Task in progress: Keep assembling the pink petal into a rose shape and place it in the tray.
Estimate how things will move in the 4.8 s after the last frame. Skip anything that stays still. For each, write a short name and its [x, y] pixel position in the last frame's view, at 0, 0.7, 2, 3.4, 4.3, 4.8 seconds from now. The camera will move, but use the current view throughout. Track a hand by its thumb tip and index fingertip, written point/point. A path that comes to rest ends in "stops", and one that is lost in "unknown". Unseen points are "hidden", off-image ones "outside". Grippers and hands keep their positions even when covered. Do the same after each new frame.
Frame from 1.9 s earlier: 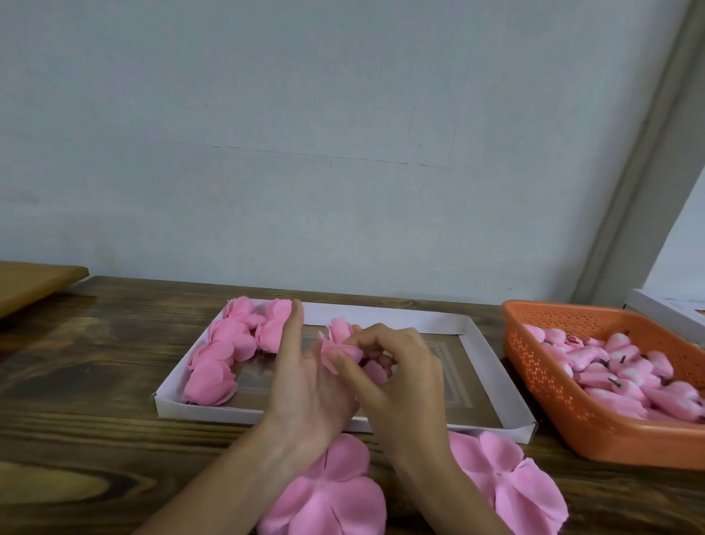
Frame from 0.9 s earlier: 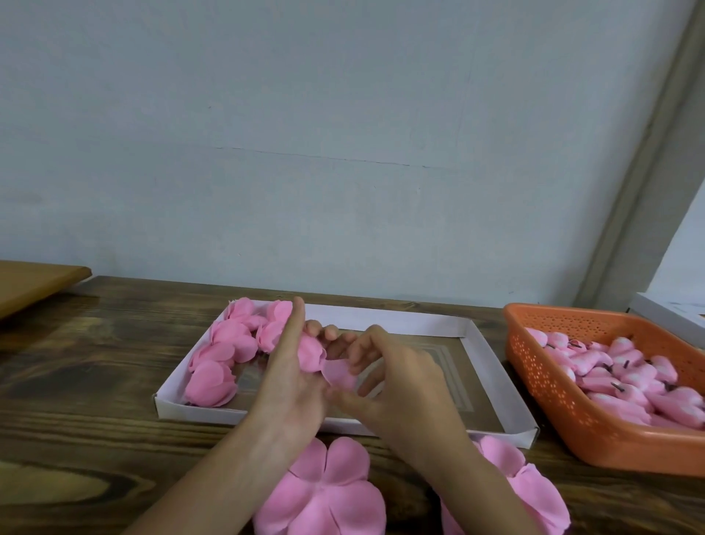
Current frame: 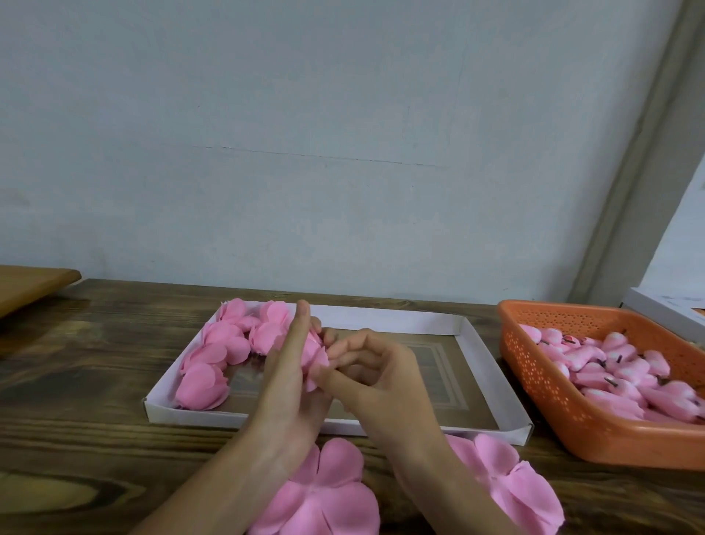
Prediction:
pink foam rose bud: [312, 355] [315, 345] [323, 347] [313, 364] [308, 346] [297, 346]
left hand: [316, 300]/[327, 332] [317, 304]/[337, 325] [374, 347]/[356, 359] [345, 342]/[347, 370] [348, 354]/[338, 373] [348, 331]/[338, 335]
right hand: [317, 372]/[325, 366] [302, 384]/[321, 348] [373, 350]/[330, 326] [310, 415]/[312, 328] [309, 399]/[309, 327] [313, 363]/[333, 334]

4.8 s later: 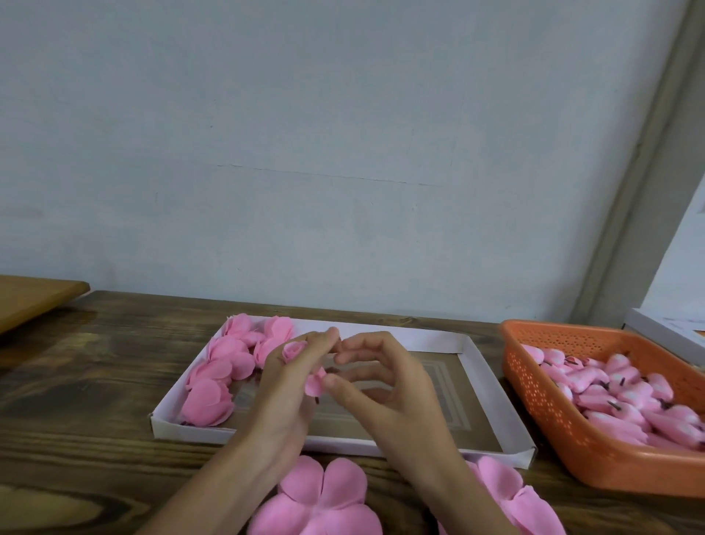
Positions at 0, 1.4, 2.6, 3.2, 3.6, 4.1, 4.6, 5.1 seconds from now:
pink foam rose bud: [303, 364] [358, 343] [384, 330] [378, 337] [356, 359] [357, 362] [355, 362] [378, 349]
pink five-lobed petal sheet: [317, 506] [316, 506] [340, 376] [344, 397] [328, 394] [339, 393] [337, 393] [345, 378]
left hand: [353, 351]/[343, 354] [299, 475]/[302, 451] [331, 356]/[316, 371] [346, 375]/[345, 364] [339, 366]/[337, 348] [339, 359]/[336, 346] [334, 348]/[347, 343] [349, 373]/[345, 319]
right hand: [320, 383]/[339, 354] [355, 362]/[355, 336] [375, 346]/[377, 325] [374, 351]/[375, 333] [352, 380]/[357, 358] [351, 381]/[358, 361] [346, 383]/[358, 365] [368, 363]/[371, 339]

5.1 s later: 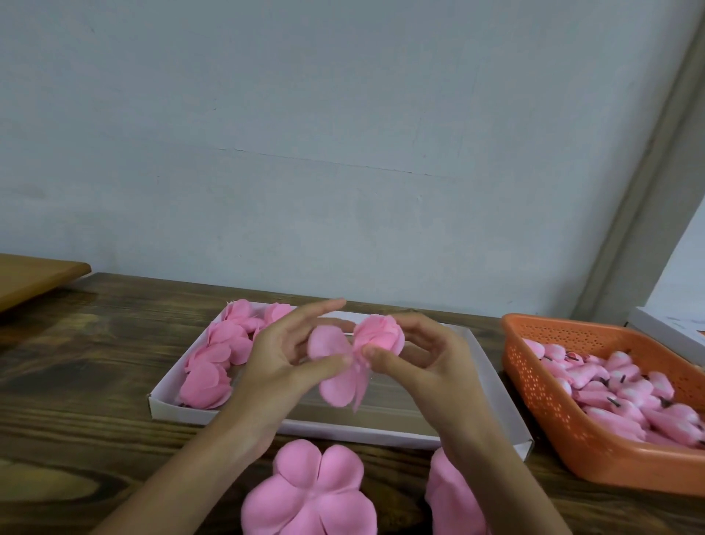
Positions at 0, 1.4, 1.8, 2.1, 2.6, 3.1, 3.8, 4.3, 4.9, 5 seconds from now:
pink foam rose bud: [378, 336] [391, 341] [387, 346] [376, 353] [371, 362] [377, 353] [346, 376] [313, 355] [300, 363] [306, 363]
pink five-lobed petal sheet: [344, 364] [352, 363] [348, 354] [338, 361] [335, 368] [347, 378] [338, 434] [315, 419] [308, 391] [311, 391]
left hand: [348, 360]/[346, 306] [357, 367]/[350, 329] [333, 336]/[329, 343] [339, 346]/[317, 337] [334, 342]/[331, 340] [323, 336]/[353, 339] [384, 388]/[379, 361] [357, 349]/[350, 378] [311, 307]/[326, 347] [320, 308]/[334, 352]
right hand: [368, 351]/[371, 327] [379, 342]/[381, 331] [376, 352]/[379, 339] [364, 361]/[367, 347] [355, 372]/[361, 356] [361, 363]/[362, 338] [345, 392]/[321, 376] [335, 379]/[342, 343] [307, 403]/[299, 399] [304, 396]/[301, 390]

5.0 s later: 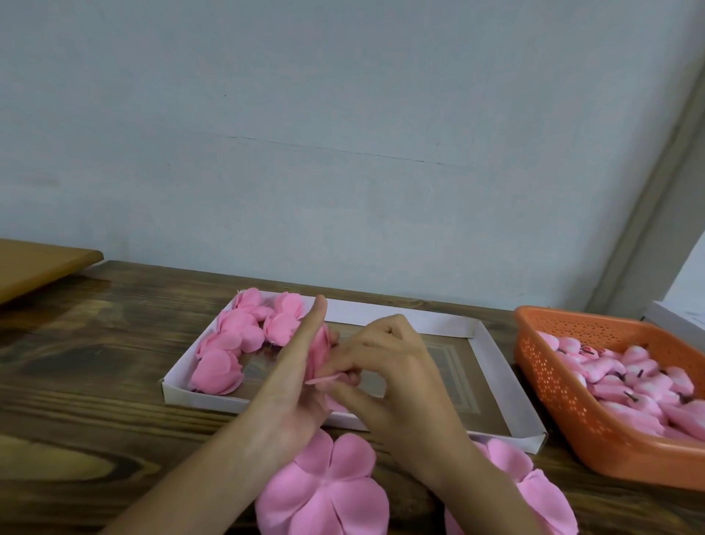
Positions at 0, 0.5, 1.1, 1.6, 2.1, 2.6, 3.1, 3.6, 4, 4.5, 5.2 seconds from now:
pink foam rose bud: [318, 351] [327, 345] [336, 349] [329, 354] [333, 346] [312, 354] [323, 359] [327, 344] [335, 352] [332, 348] [329, 346]
pink five-lobed petal sheet: [324, 378] [334, 372] [349, 379] [337, 388] [346, 385] [325, 378] [326, 367] [330, 355] stops
left hand: [333, 295]/[346, 341] [306, 296]/[361, 348] [372, 321]/[392, 340] [327, 309]/[360, 345] [380, 343]/[362, 368] [314, 296]/[320, 336] [319, 291]/[358, 341] [366, 348]/[372, 344] [376, 380]/[390, 347] [358, 360]/[392, 331] [371, 360]/[378, 336]
right hand: [317, 383]/[314, 377] [317, 370]/[325, 369] [344, 357]/[362, 355] [320, 383]/[323, 366] [346, 371]/[367, 364] [342, 419]/[331, 382] [334, 368]/[330, 360] [345, 354]/[352, 337] [346, 353]/[363, 334] [388, 316]/[385, 326] [354, 359]/[360, 358]

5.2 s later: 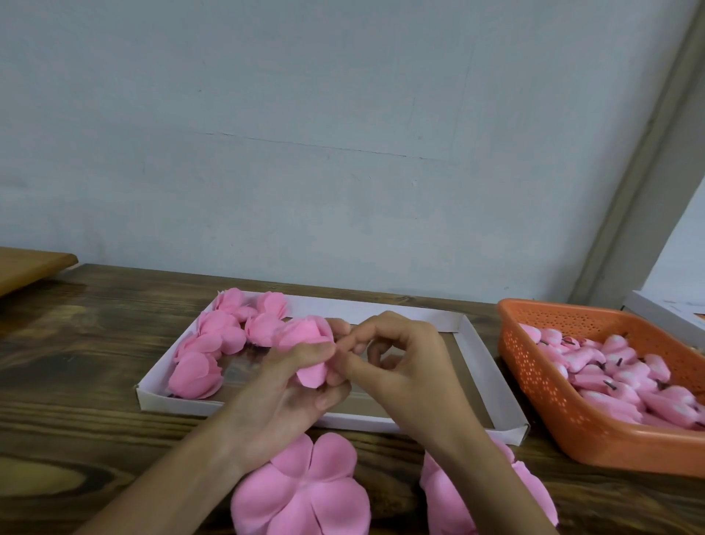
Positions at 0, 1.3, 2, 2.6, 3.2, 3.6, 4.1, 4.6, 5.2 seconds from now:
pink foam rose bud: [305, 345] [314, 362] [313, 370] [308, 366] [308, 375] [310, 373] [310, 368] [316, 369] [310, 357]
pink five-lobed petal sheet: [308, 359] [316, 372] [313, 378] [308, 373] [308, 380] [309, 379] [310, 373] [316, 377] [310, 364]
left hand: [347, 358]/[357, 333] [351, 374]/[371, 385] [334, 356]/[364, 374] [326, 348]/[362, 374] [330, 356]/[350, 386] [329, 346]/[350, 379] [331, 419]/[349, 373] [360, 420]/[361, 399] [356, 378]/[350, 355]
right hand: [332, 357]/[337, 357] [338, 361]/[340, 360] [325, 403]/[335, 375] [343, 389]/[338, 374] [342, 393]/[324, 395] [327, 399]/[324, 394] [336, 391]/[336, 390] [326, 381]/[355, 378] [313, 378]/[313, 342]

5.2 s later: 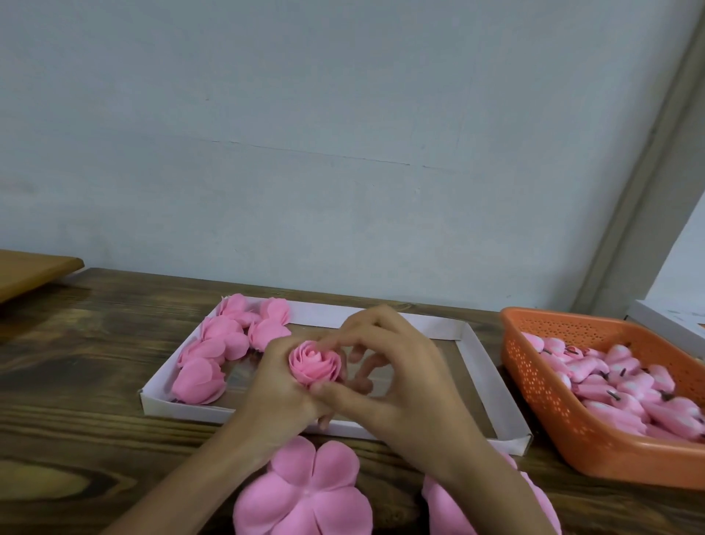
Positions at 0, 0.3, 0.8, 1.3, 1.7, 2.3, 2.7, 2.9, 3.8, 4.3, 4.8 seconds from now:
pink foam rose bud: [314, 364] [286, 353] [287, 352] [293, 359] [283, 353] [293, 348] [306, 358] [304, 358] [286, 349] stops
pink five-lobed petal sheet: [314, 372] [292, 362] [289, 357] [298, 370] [292, 363] [293, 355] [305, 364] [303, 365] [289, 353] [289, 366] [294, 366]
left hand: [360, 386]/[354, 363] [335, 340]/[320, 345] [336, 346]/[345, 353] [345, 351]/[346, 362] [325, 322]/[340, 332] [345, 341]/[332, 371] [338, 408]/[346, 384] [337, 360]/[325, 364] [333, 321]/[344, 350] [332, 323]/[338, 365] [336, 322]/[343, 367]
right hand: [317, 385]/[317, 349] [327, 349]/[338, 343] [303, 374]/[294, 355] [305, 355]/[284, 368] [281, 385]/[287, 347] [371, 353]/[343, 328] [344, 375]/[303, 351] [339, 376]/[298, 352] [297, 375]/[296, 360] [298, 367]/[284, 374] [309, 357]/[287, 375]

